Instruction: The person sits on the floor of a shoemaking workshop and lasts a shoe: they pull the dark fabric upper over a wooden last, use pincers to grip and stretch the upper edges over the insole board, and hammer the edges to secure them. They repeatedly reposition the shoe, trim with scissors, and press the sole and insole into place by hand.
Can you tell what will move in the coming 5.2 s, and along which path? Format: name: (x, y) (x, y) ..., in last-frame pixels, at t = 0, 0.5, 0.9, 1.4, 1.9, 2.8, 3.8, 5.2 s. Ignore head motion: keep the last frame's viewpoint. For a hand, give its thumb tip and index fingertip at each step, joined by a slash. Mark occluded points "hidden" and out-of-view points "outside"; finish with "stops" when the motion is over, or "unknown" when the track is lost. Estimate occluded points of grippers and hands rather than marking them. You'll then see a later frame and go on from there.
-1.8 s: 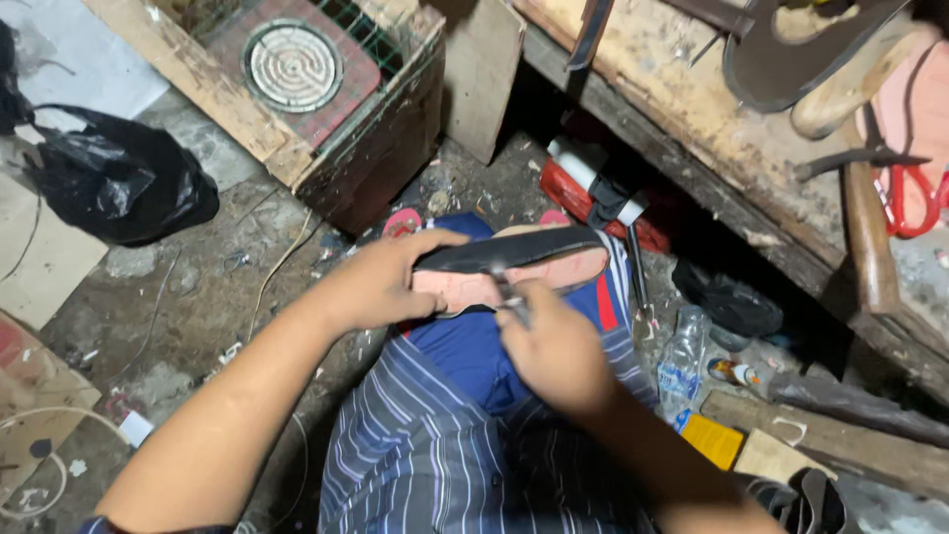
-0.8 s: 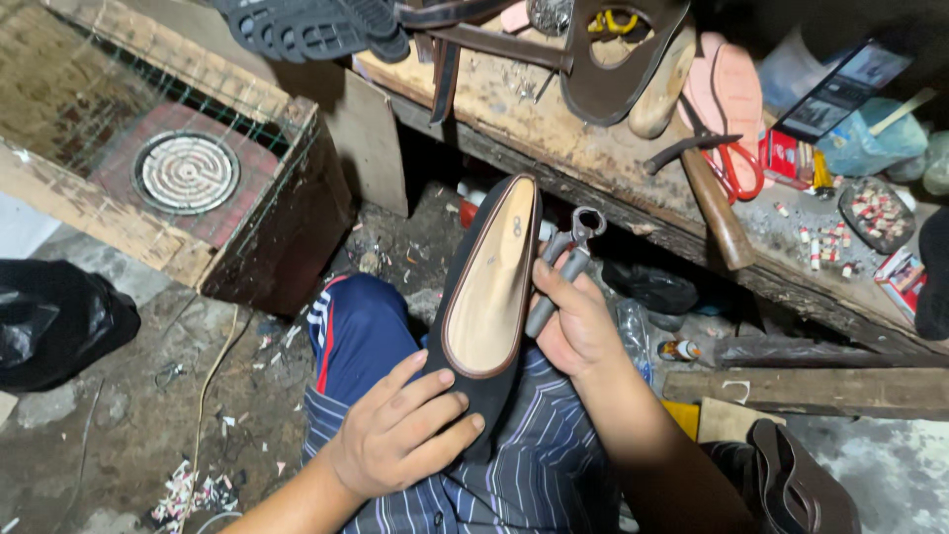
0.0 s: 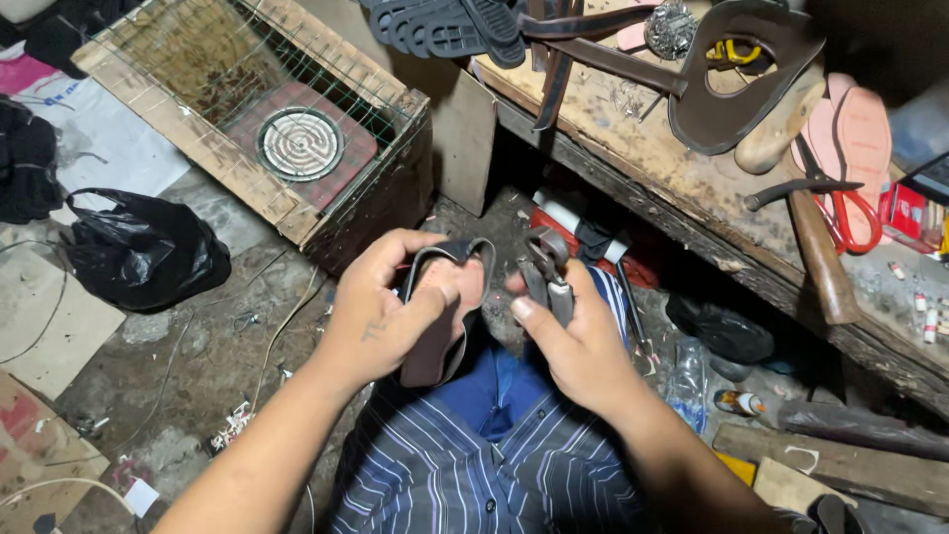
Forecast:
black shoe on wooden last: (445, 304) (458, 287) (479, 300) (413, 268) (405, 288) (458, 290) (444, 268) (456, 286)
grey-handled metal pincers: (549, 277) (507, 309) (525, 320) (445, 274) (428, 311) (496, 320) (475, 290) (479, 302)
left hand: (447, 288)/(443, 249) (463, 295)/(461, 241) (480, 305)/(482, 258) (396, 248)/(408, 217) (377, 284)/(402, 241) (455, 306)/(442, 261) (437, 269)/(434, 234) (442, 276)/(452, 246)
right hand: (524, 311)/(525, 280) (508, 356)/(496, 311) (523, 348)/(533, 316) (435, 288)/(456, 272) (454, 352)/(463, 326) (487, 356)/(489, 306) (466, 299)/(479, 274) (465, 313)/(477, 283)

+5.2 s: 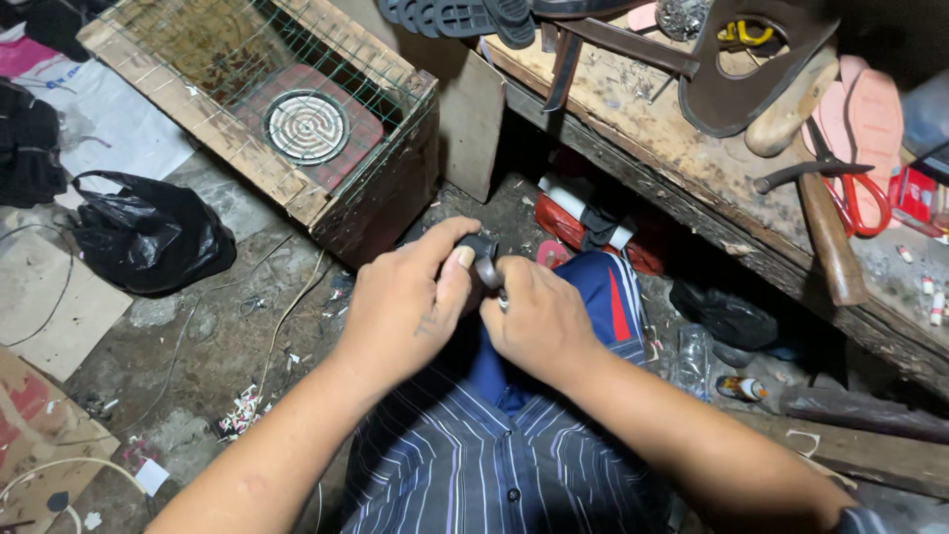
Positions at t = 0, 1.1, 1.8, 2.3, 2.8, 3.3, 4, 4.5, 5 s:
black shoe on wooden last: (474, 264) (481, 268) (461, 272) (468, 256) (485, 247) (490, 252) (504, 258) (478, 253) (466, 260)
grey-handled metal pincers: (495, 282) (541, 266) (509, 242) (504, 267) (516, 270) (501, 290) (536, 282) (497, 284) (490, 295)
left hand: (462, 254)/(470, 225) (466, 271)/(467, 241) (448, 268)/(447, 238) (451, 258)/(445, 218) (473, 254)/(466, 216) (474, 257)/(484, 214) (499, 268)/(497, 230) (469, 252)/(476, 219) (465, 249)/(475, 230)
right hand: (481, 292)/(494, 263) (509, 289)/(521, 250) (469, 246)/(468, 233) (508, 301)/(507, 257) (520, 293)/(530, 260) (522, 343)/(532, 308) (546, 320)/(561, 296) (504, 310)/(513, 264) (491, 329)/(500, 301)

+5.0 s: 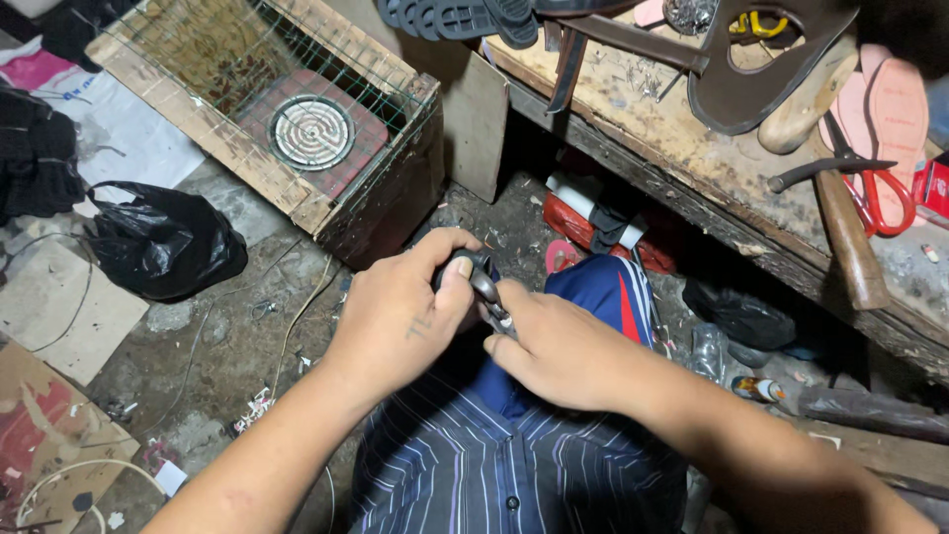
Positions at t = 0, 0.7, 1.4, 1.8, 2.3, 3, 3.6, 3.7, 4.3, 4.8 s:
black shoe on wooden last: (467, 276) (465, 273) (475, 283) (467, 274) (460, 300) (503, 309) (519, 312) (516, 308) (512, 309) (512, 315)
grey-handled metal pincers: (494, 309) (484, 285) (503, 312) (485, 299) (480, 346) (500, 371) (520, 337) (513, 333) (513, 374) (528, 304)
left hand: (465, 266)/(476, 245) (456, 252)/(461, 234) (470, 281)/(471, 259) (457, 260)/(457, 241) (454, 294)/(463, 271) (477, 296)/(489, 279) (500, 306)/(504, 284) (496, 298)/(502, 276) (489, 284)/(500, 270) (502, 277)/(505, 266)
right hand: (494, 345)/(504, 314) (486, 303)/(494, 272) (517, 347)/(516, 319) (471, 311)/(487, 285) (472, 384)/(485, 349) (492, 383)/(479, 355) (517, 353)/(525, 330) (508, 345)/(522, 321) (501, 362)/(485, 337) (523, 304)/(544, 281)

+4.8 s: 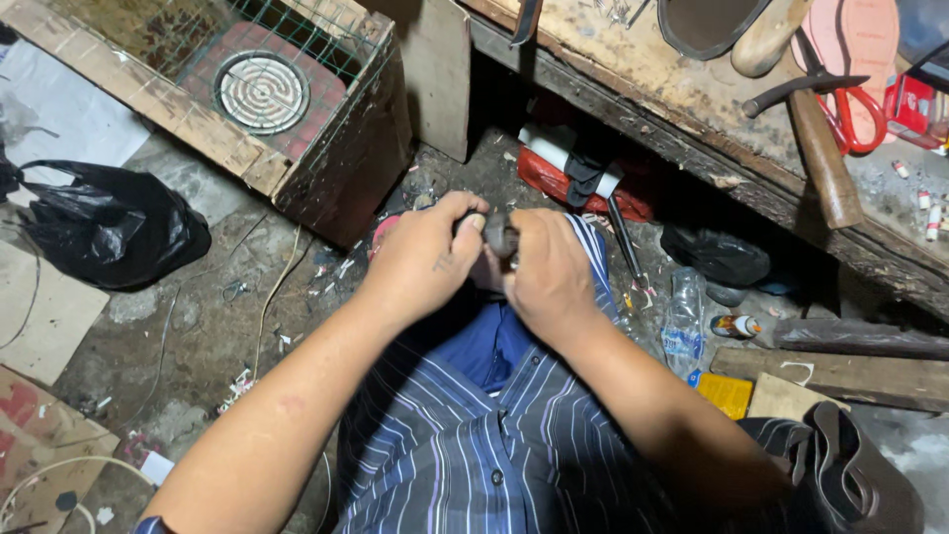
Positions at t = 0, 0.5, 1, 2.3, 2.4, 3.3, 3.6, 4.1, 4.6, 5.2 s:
grey-handled metal pincers: (504, 246) (528, 250) (510, 297) (483, 302) (490, 301) (457, 291) (472, 327) (480, 333) (455, 288) (461, 297)
left hand: (475, 219)/(477, 209) (452, 229)/(460, 210) (480, 269)/(485, 240) (459, 270)/(463, 247) (462, 275)/(462, 248) (447, 264)/(434, 249) (442, 250)/(428, 244) (438, 254)/(421, 243) (442, 263)/(422, 255) (439, 264)/(412, 246)
right hand: (499, 247)/(518, 219) (506, 264)/(515, 243) (506, 328)/(521, 307) (490, 325)/(498, 298) (498, 333)/(510, 312) (472, 321)/(484, 301) (457, 328)/(440, 298) (461, 332)/(445, 305) (470, 311)/(479, 294) (454, 322)/(467, 312)

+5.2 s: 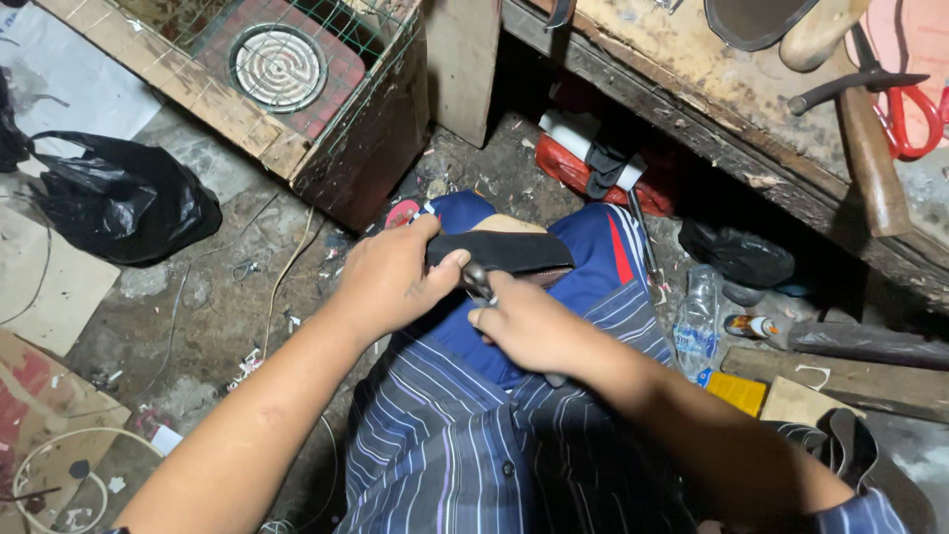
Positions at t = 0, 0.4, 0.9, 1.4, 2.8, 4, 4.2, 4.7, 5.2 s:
black shoe on wooden last: (500, 252) (497, 253) (497, 253) (496, 262) (535, 258) (535, 268) (531, 272) (527, 275) (576, 288)
grey-handled metal pincers: (483, 294) (468, 283) (482, 327) (478, 352) (650, 370) stops
wooden-handled hammer: (870, 147) (870, 147) (870, 147) (870, 147) (844, 170) (722, 146) (607, 197) (895, 125) (917, 131)
left hand: (461, 259)/(434, 239) (459, 262)/(424, 252) (460, 259)/(428, 242) (464, 276)/(422, 272) (542, 137)/(577, 180) (537, 132)/(574, 196) (541, 128)/(574, 188) (523, 202)/(542, 183) (569, 210)/(597, 209)
right hand: (474, 318)/(486, 308) (467, 300)/(486, 295) (457, 299)/(439, 320) (452, 318)/(439, 333) (787, 214)/(838, 208) (673, 227)/(678, 223) (605, 252)/(634, 248) (856, 176)/(911, 166) (612, 238)/(628, 200)

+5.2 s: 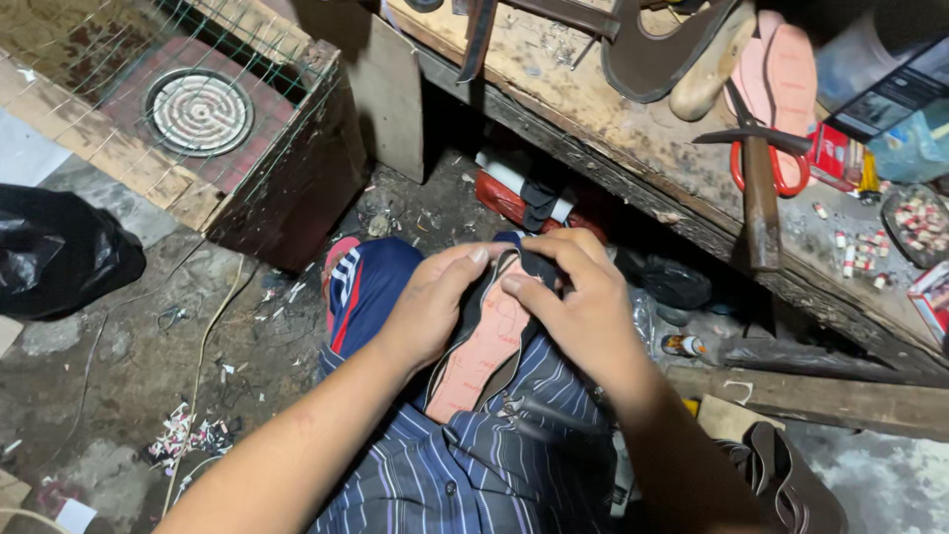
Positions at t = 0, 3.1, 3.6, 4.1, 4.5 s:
black shoe on wooden last: (489, 334) (151, 117) (154, 119) (138, 219) (172, 369)
grey-handled metal pincers: (541, 417) hidden hidden (553, 352) (577, 336)
left hand: (479, 258)/(509, 254) (143, 158)/(123, 161) (145, 164)/(124, 164) (113, 204)/(100, 217) (157, 356)/(182, 346)

